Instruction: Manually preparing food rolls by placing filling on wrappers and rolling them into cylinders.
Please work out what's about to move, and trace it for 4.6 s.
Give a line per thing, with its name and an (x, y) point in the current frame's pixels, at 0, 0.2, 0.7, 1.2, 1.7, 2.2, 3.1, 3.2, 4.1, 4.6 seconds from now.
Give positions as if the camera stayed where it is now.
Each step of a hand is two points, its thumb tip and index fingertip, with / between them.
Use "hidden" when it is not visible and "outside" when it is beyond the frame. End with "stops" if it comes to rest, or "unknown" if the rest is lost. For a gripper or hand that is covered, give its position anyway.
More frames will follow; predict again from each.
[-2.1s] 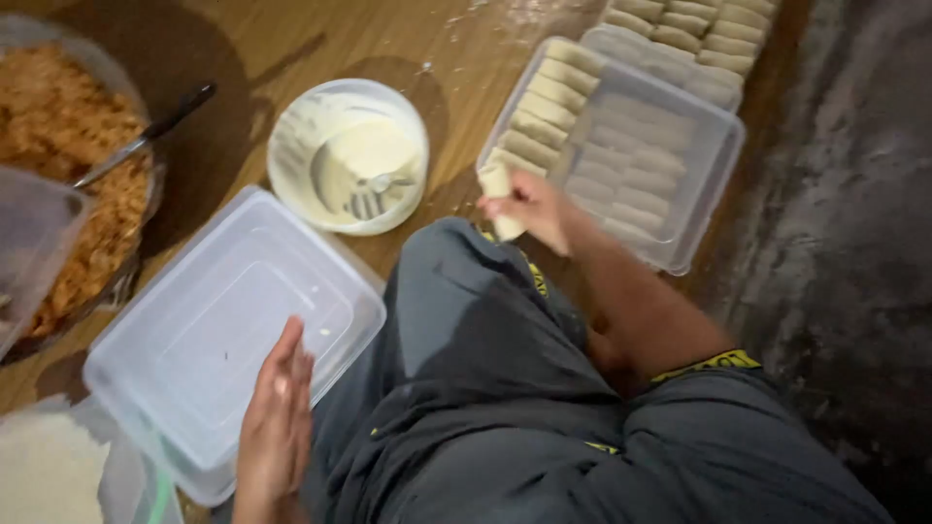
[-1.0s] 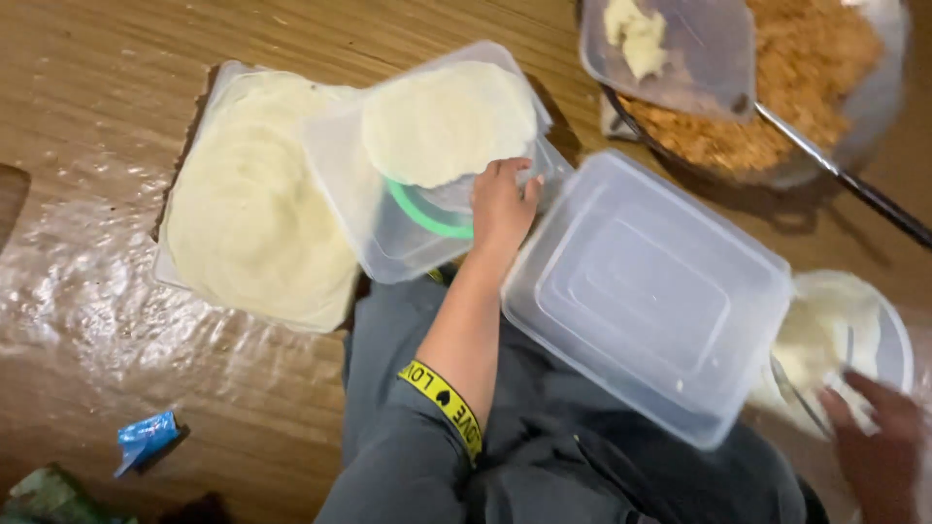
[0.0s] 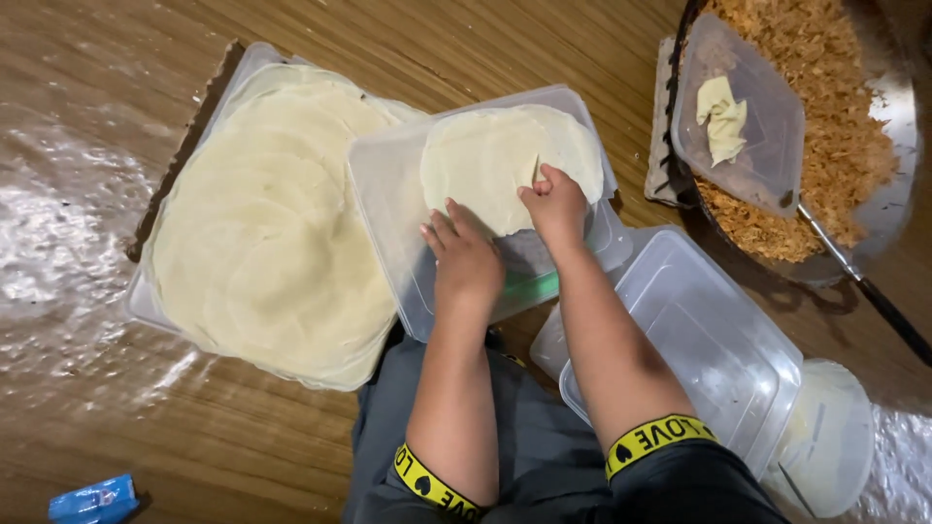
thin round pastry wrapper: (488, 172) (487, 167) (454, 160) (449, 180) (680, 368) (771, 427) (711, 386) stops
portion of orange shredded filling: hidden hidden hidden hidden hidden hidden hidden (849, 280) (890, 277) (754, 405)
left hand: (487, 243)/(448, 208) (479, 239)/(447, 208) (462, 198)/(447, 175) (443, 204)/(464, 182) (720, 381)/(702, 355) (860, 449)/(850, 452) (804, 356)/(818, 344) (775, 336)/(790, 328) (752, 320)/(755, 314) (737, 401)/(753, 375)
right hand: (521, 192)/(540, 170) (497, 185)/(510, 169) (490, 219)/(486, 194) (485, 239)/(468, 210) (764, 388)/(756, 399) (921, 500)/(911, 499) (854, 343)/(854, 331) (840, 287)/(843, 274) (892, 269)/(891, 272) (760, 422)/(777, 392)

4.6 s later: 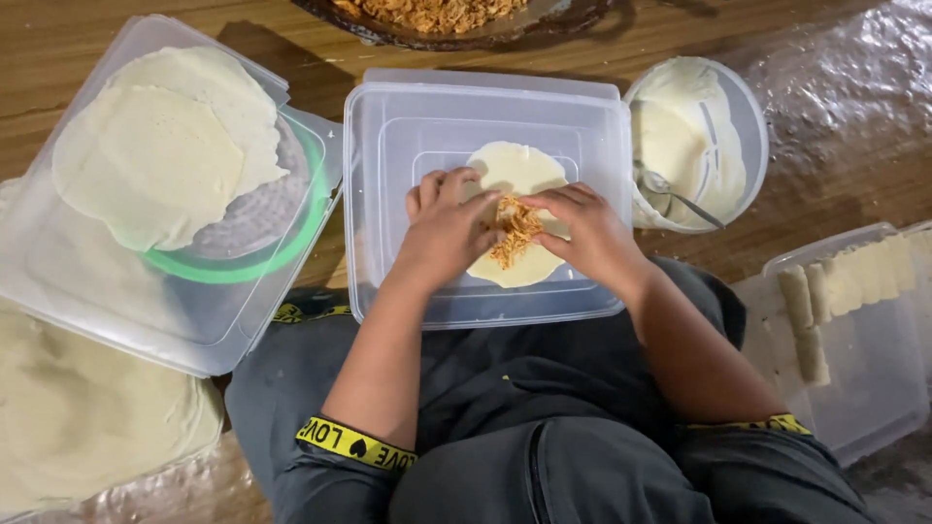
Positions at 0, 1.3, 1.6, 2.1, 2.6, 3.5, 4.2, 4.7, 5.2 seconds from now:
metal spoon: (676, 196) (676, 196) (676, 196) (676, 196) (673, 187) (552, 237) (676, 199) stops
portion of orange shredded filling: (514, 229) (513, 231) (520, 226) (535, 221) (546, 225) (517, 232) (517, 232) (520, 215) hidden
left hand: (496, 238)/(499, 198) (498, 275)/(484, 201) (506, 248)/(501, 215) (509, 248)/(506, 223) (528, 247)/(507, 217) (480, 263)/(471, 244) (494, 283)/(490, 270) (493, 235)/(484, 233) (488, 231)/(479, 231)

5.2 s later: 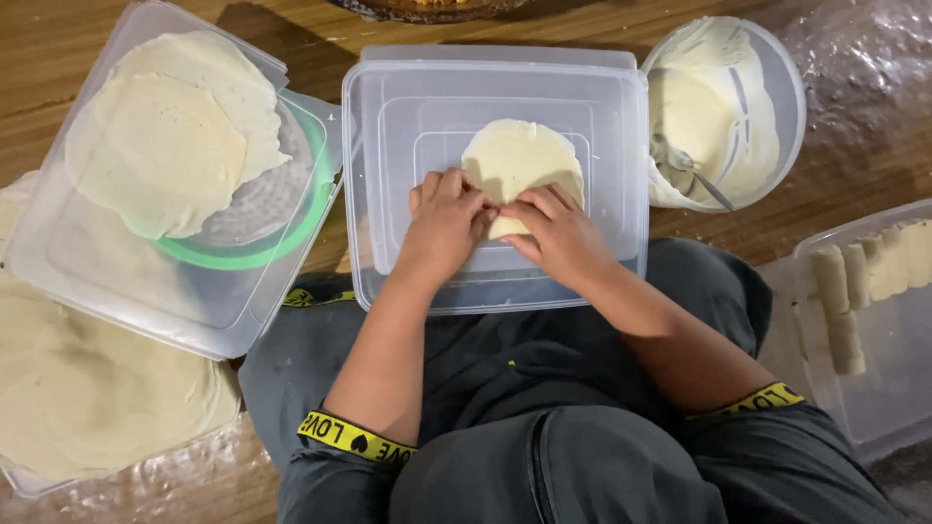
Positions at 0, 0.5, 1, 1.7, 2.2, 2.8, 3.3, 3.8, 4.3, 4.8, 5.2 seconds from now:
thin round pastry wrapper: (521, 178) (515, 178) (526, 179) (514, 174) (512, 164) (517, 148) (527, 127) (610, 229) (773, 288) (871, 364) hidden
left hand: (490, 214)/(481, 213) (459, 233)/(463, 229) (511, 247)/(515, 217) (508, 230)/(508, 204) (501, 208)/(496, 183) (493, 179)/(495, 146) (512, 146)/(501, 108) (626, 253)/(635, 191) (815, 411)/(796, 316) (650, 323)/(649, 295) (535, 234)/(537, 209)
right hand: (506, 231)/(506, 206) (523, 231)/(509, 213) (572, 209)/(570, 205) (532, 225)/(531, 206) (535, 192)/(531, 179) (537, 163)/(525, 137) (545, 142)/(534, 108) (641, 358)/(669, 218) (837, 322)/(820, 280) (919, 364)/(911, 352) (853, 331)/(863, 312)

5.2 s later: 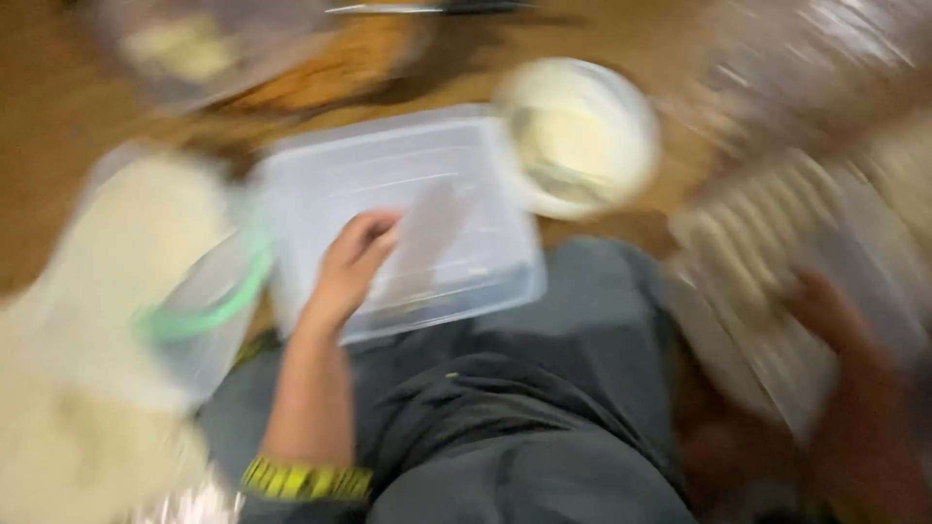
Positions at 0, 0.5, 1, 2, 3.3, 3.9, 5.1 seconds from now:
thin round pastry wrapper: (146, 240) (146, 240) (140, 241) (113, 276) (409, 207) (421, 227) (414, 228)
left hand: (393, 237)/(397, 221) (133, 275)/(96, 286) (111, 305)/(57, 317) (90, 311)/(91, 300) (374, 254)/(375, 253) (369, 207)/(362, 202) (305, 193)/(304, 180)
right hand: (779, 296)/(787, 278) (254, 219)/(229, 177) (110, 273)/(120, 223) (126, 288)/(122, 281) (427, 254)/(431, 243) (421, 161)/(416, 149) (336, 31)/(338, 17)

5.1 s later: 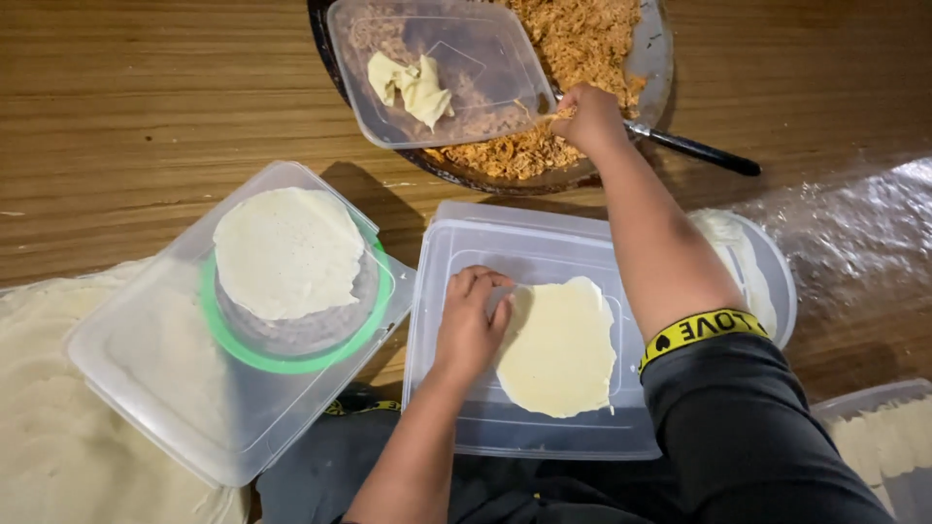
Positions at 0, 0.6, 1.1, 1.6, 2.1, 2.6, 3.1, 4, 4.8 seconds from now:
portion of orange shredded filling: (561, 112) (589, 174) (564, 360) stops
left hand: (506, 299)/(509, 285) (505, 304)/(506, 290) (552, 354)/(553, 335) (557, 355)/(557, 335) (542, 341)/(541, 331) (514, 311)/(522, 302) (499, 305)/(503, 292) (495, 306)/(502, 295) (509, 314)/(508, 301)
right hand: (553, 125)/(560, 112) (594, 179)/(592, 161) (585, 368)/(582, 354) (600, 366)/(593, 357) (612, 234)/(608, 224) (530, 99)/(527, 96) (524, 149)/(524, 150) (555, 153)/(545, 149) (547, 337)/(541, 331)

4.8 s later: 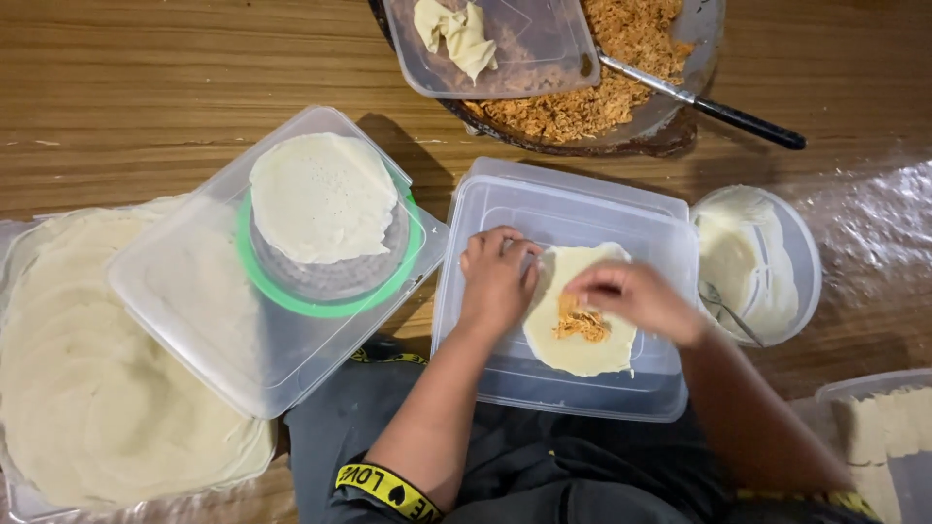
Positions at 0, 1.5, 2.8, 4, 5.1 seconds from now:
metal spoon: (727, 311) (727, 311) (756, 319) (734, 324) (776, 302)
left hand: (536, 270)/(535, 258) (520, 256)/(526, 246) (580, 339)/(587, 321) (553, 351)/(569, 337) (582, 392)/(588, 377)
right hand: (576, 292)/(569, 287) (799, 146)/(796, 154) (768, 335)/(751, 330) (743, 331)/(735, 330) (785, 318)/(777, 314)

